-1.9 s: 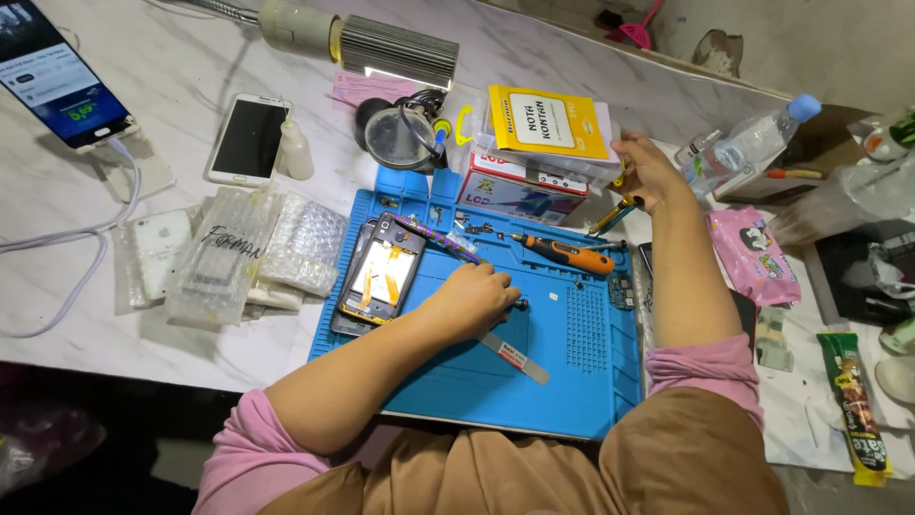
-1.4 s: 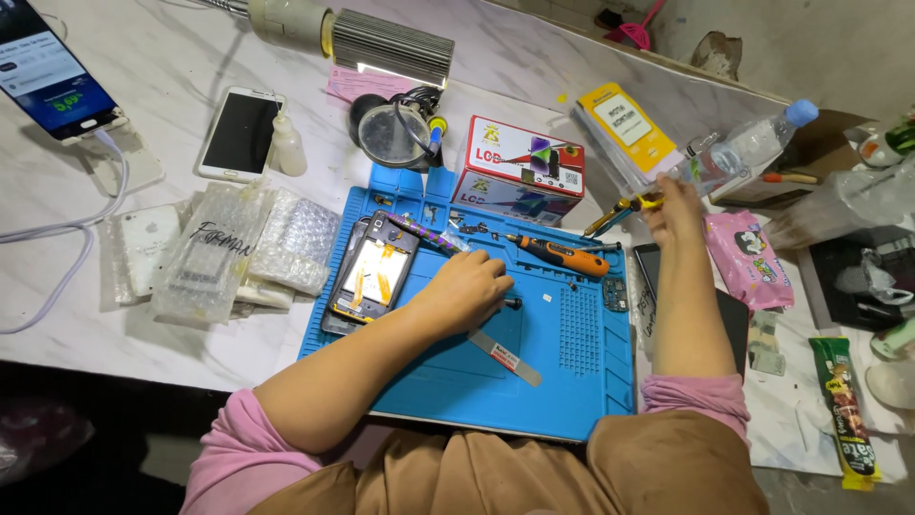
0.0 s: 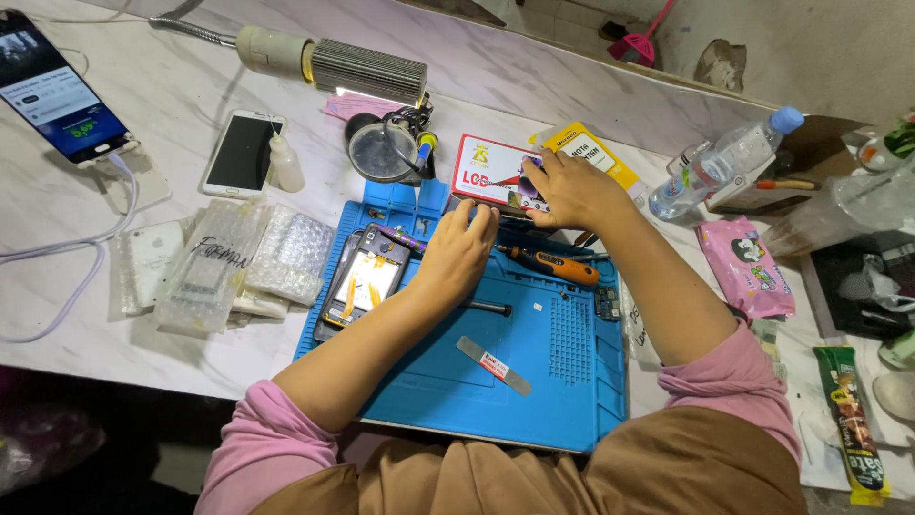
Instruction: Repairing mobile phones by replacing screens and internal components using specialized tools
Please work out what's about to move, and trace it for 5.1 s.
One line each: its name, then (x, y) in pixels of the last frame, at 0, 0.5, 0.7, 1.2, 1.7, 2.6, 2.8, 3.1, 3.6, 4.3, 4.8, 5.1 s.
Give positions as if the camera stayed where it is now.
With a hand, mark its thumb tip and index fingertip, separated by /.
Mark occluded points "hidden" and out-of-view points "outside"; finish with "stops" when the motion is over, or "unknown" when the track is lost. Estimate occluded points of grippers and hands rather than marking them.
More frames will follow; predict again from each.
red and white LCD cardboard box: (503, 183) (517, 192) (522, 193) (526, 186) (516, 183) (513, 184) (513, 188) (506, 181) (508, 179) (517, 191) (513, 191) (519, 196)
small dark circuit board: (608, 303) (608, 303) (608, 303) (608, 303) (608, 303) (608, 303) (608, 303) (608, 303) (608, 303) (608, 302) (585, 291) (506, 208)
left hand: (481, 231)/(495, 209) (479, 250)/(485, 234) (471, 275)/(486, 243) (435, 251)/(449, 206) (438, 249)/(453, 212) (434, 256)/(460, 196) (452, 241)/(453, 186) (452, 233)/(450, 179) (454, 233)/(453, 179) stops
right hand: (530, 216)/(526, 160) (562, 172)/(560, 149) (564, 169)/(562, 150) (578, 153)/(568, 146) (574, 159)/(571, 138) (564, 112)/(574, 98) (532, 151)/(533, 157) (515, 187)/(533, 186) (578, 208)/(579, 198) (614, 320)/(615, 287) (587, 313)/(585, 266) (512, 241)/(508, 211)

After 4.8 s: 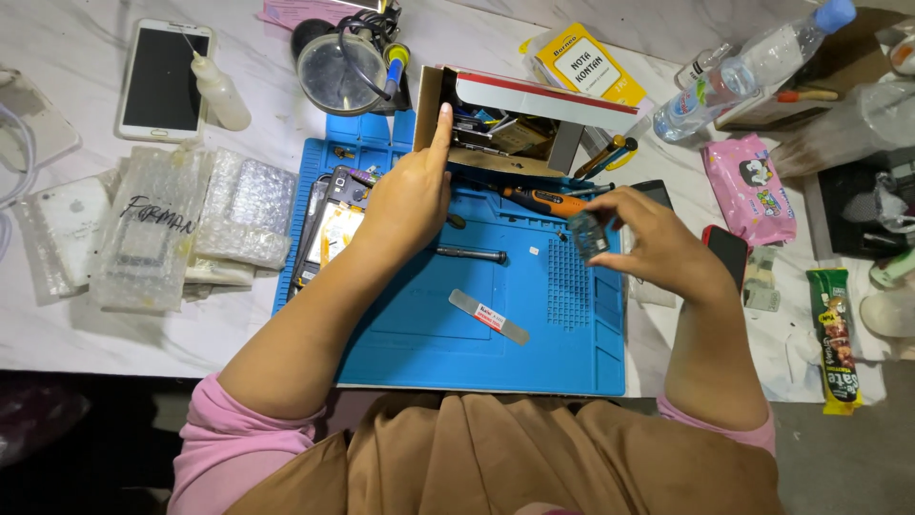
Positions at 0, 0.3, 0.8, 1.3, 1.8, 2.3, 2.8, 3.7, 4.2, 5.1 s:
red and white LCD cardboard box: (512, 126) (519, 131) (517, 127) (521, 127) (525, 118) (526, 117) (525, 123) (520, 122) (517, 114) (505, 93)
small dark circuit board: (589, 236) (497, 142) hidden hidden hidden hidden hidden hidden hidden hidden
left hand: (442, 179)/(446, 107) (435, 179)/(438, 107) (434, 180)/(439, 109) (437, 189)/(446, 122) (435, 191)/(450, 124) (436, 196)/(451, 131) (441, 196)/(451, 136) (448, 196)/(455, 137) (446, 194)/(455, 137) (445, 177)/(446, 169)
right hand: (590, 260)/(589, 207) (506, 182)/(500, 146) (492, 146)/(476, 127) (494, 129)/(534, 100) (568, 124)/(570, 118) (565, 115)/(580, 109) (552, 130)/(551, 141) (553, 120)/(548, 128) (538, 104)/(538, 124) (549, 139)/(550, 118)

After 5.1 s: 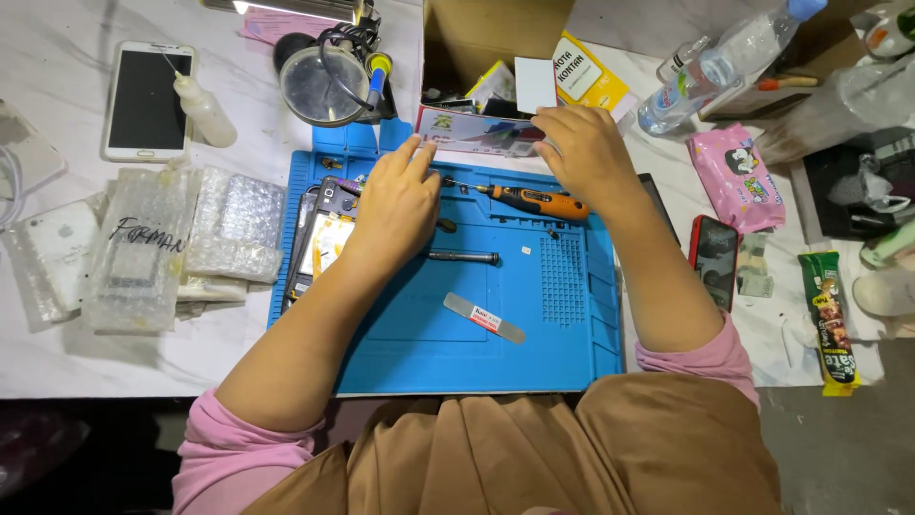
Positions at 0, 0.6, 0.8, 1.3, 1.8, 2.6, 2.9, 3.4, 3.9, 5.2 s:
left hand: (434, 184)/(435, 175) (439, 188)/(442, 168) (440, 191)/(444, 171) (442, 199)/(445, 174) (444, 197)/(447, 174) (447, 202)/(452, 179) (448, 203)/(453, 179) (448, 205)/(453, 181) (447, 205)/(454, 180) (440, 205)/(445, 178)
right hand: (535, 140)/(535, 119) (541, 140)/(530, 143) (558, 227)/(553, 220) (571, 234)/(564, 224) (568, 227)/(566, 222) (561, 229)/(569, 231) (562, 229)/(565, 226) (569, 225)/(565, 225) (570, 225)/(570, 233) (571, 229)/(571, 225)

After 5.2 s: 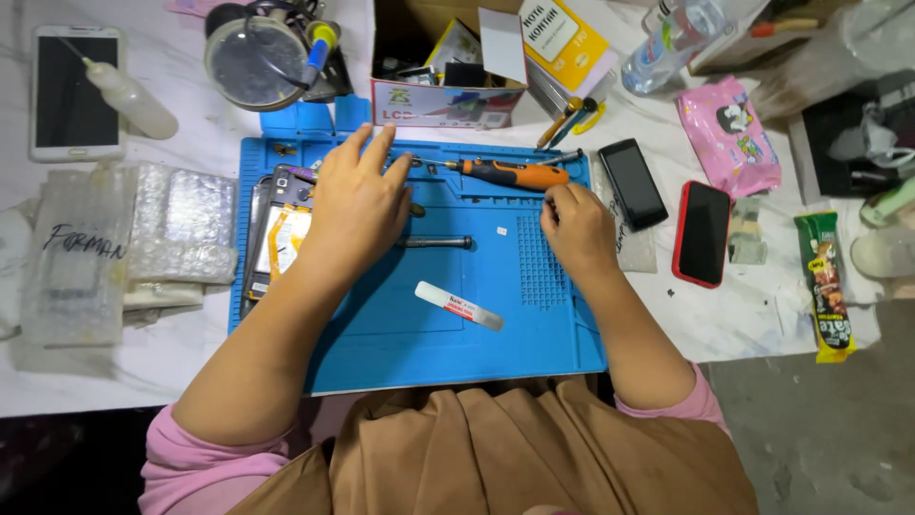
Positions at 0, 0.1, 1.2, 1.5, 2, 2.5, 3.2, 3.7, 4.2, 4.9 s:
red and white LCD cardboard box: (448, 69) (448, 69) (448, 69) (448, 69) (429, 54) (433, 53) (420, 57) (420, 57) (403, 62) (417, 61)
left hand: (404, 188)/(406, 159) (404, 187)/(404, 158) (398, 179)/(398, 158) (400, 181)/(400, 161) (402, 181)/(401, 159) (403, 184)/(403, 165) (394, 187)/(396, 172) (375, 178)/(381, 157) (376, 174)/(377, 155) (383, 176)/(387, 155)
right hand: (550, 204)/(549, 200) (547, 208)/(544, 200) (537, 198)/(530, 194) (468, 92)/(456, 94) (426, 77)/(416, 73) (436, 80)/(429, 88) outside (467, 18)/outside (424, 43)/outside (423, 42)/outside

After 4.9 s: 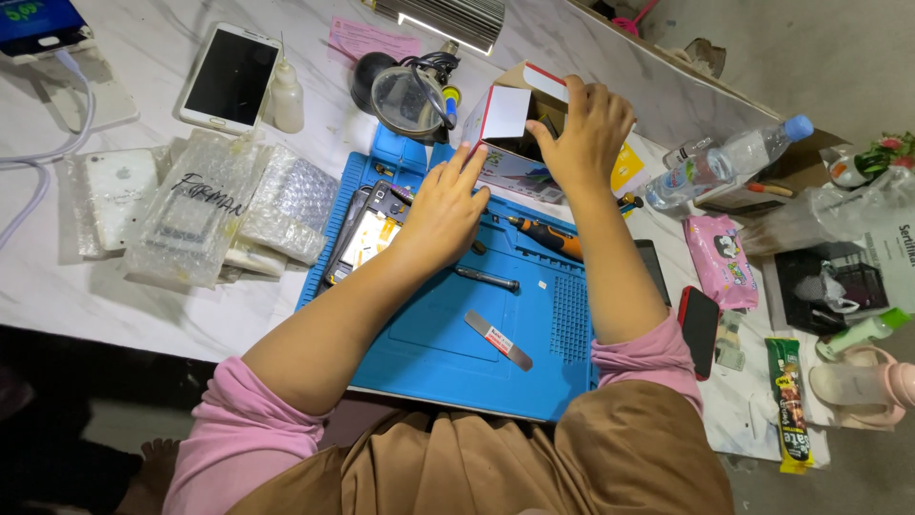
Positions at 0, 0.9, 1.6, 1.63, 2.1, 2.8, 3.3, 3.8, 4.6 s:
red and white LCD cardboard box: (526, 134) (521, 138) (529, 142) (528, 142) (530, 152) (534, 158) stops
black smartphone: (652, 269) (652, 269) (652, 269) (652, 269) (652, 269) (657, 273) (696, 262) (569, 260) (544, 259)
left hand: (471, 212)/(479, 196) (479, 222)/(489, 200) (476, 227)/(484, 202) (476, 227)/(484, 202) (478, 226)/(485, 202) (474, 226)/(486, 201) (488, 232)/(501, 211) (557, 281)/(561, 205) (527, 282)/(564, 213)
right hand: (530, 123)/(568, 84) (530, 146)/(526, 125) (517, 110)/(523, 90) (516, 109)/(521, 89) (522, 130)/(532, 97) (633, 268)/(661, 234) (683, 275)/(690, 241) (545, 299)/(560, 243) (517, 286)/(549, 242)

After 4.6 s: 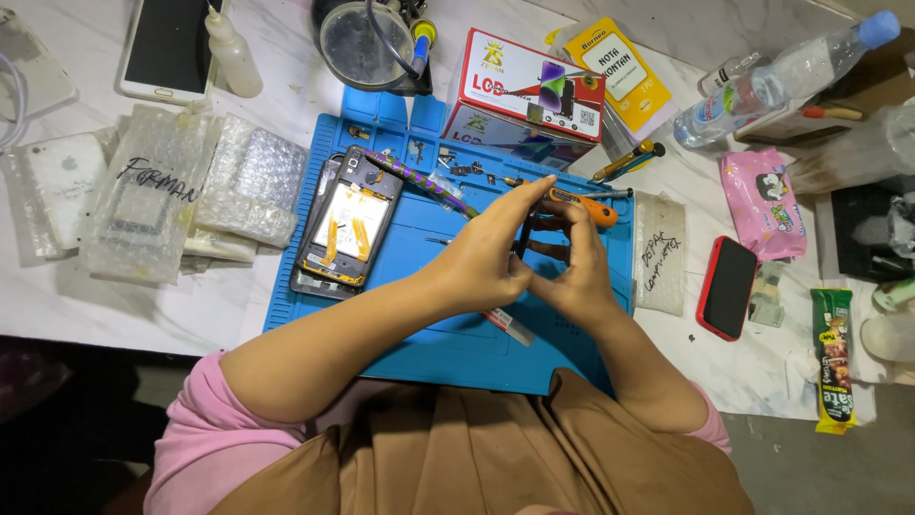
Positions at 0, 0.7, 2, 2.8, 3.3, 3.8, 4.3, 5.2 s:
black smartphone: (523, 236) (518, 231) (527, 215) (510, 209) (507, 208) (507, 211) (510, 212) (503, 202)
flat metal pry tool with red label: (509, 325) (509, 325) (598, 278) (557, 282) (538, 286) (561, 265) (569, 253) (582, 267)
left hand: (516, 255)/(554, 174) (510, 250)/(547, 173) (519, 207)/(514, 150) (517, 202)/(490, 172) (511, 207)/(484, 168) (496, 195)/(482, 155) (499, 196)/(485, 152) (514, 215)/(489, 149)
right hand: (506, 258)/(542, 206) (504, 253)/(537, 201) (555, 260)/(574, 255) (540, 245)/(543, 254) (529, 247)/(527, 250) (538, 242)/(540, 243) (538, 238)/(543, 240) (547, 248)/(552, 252)

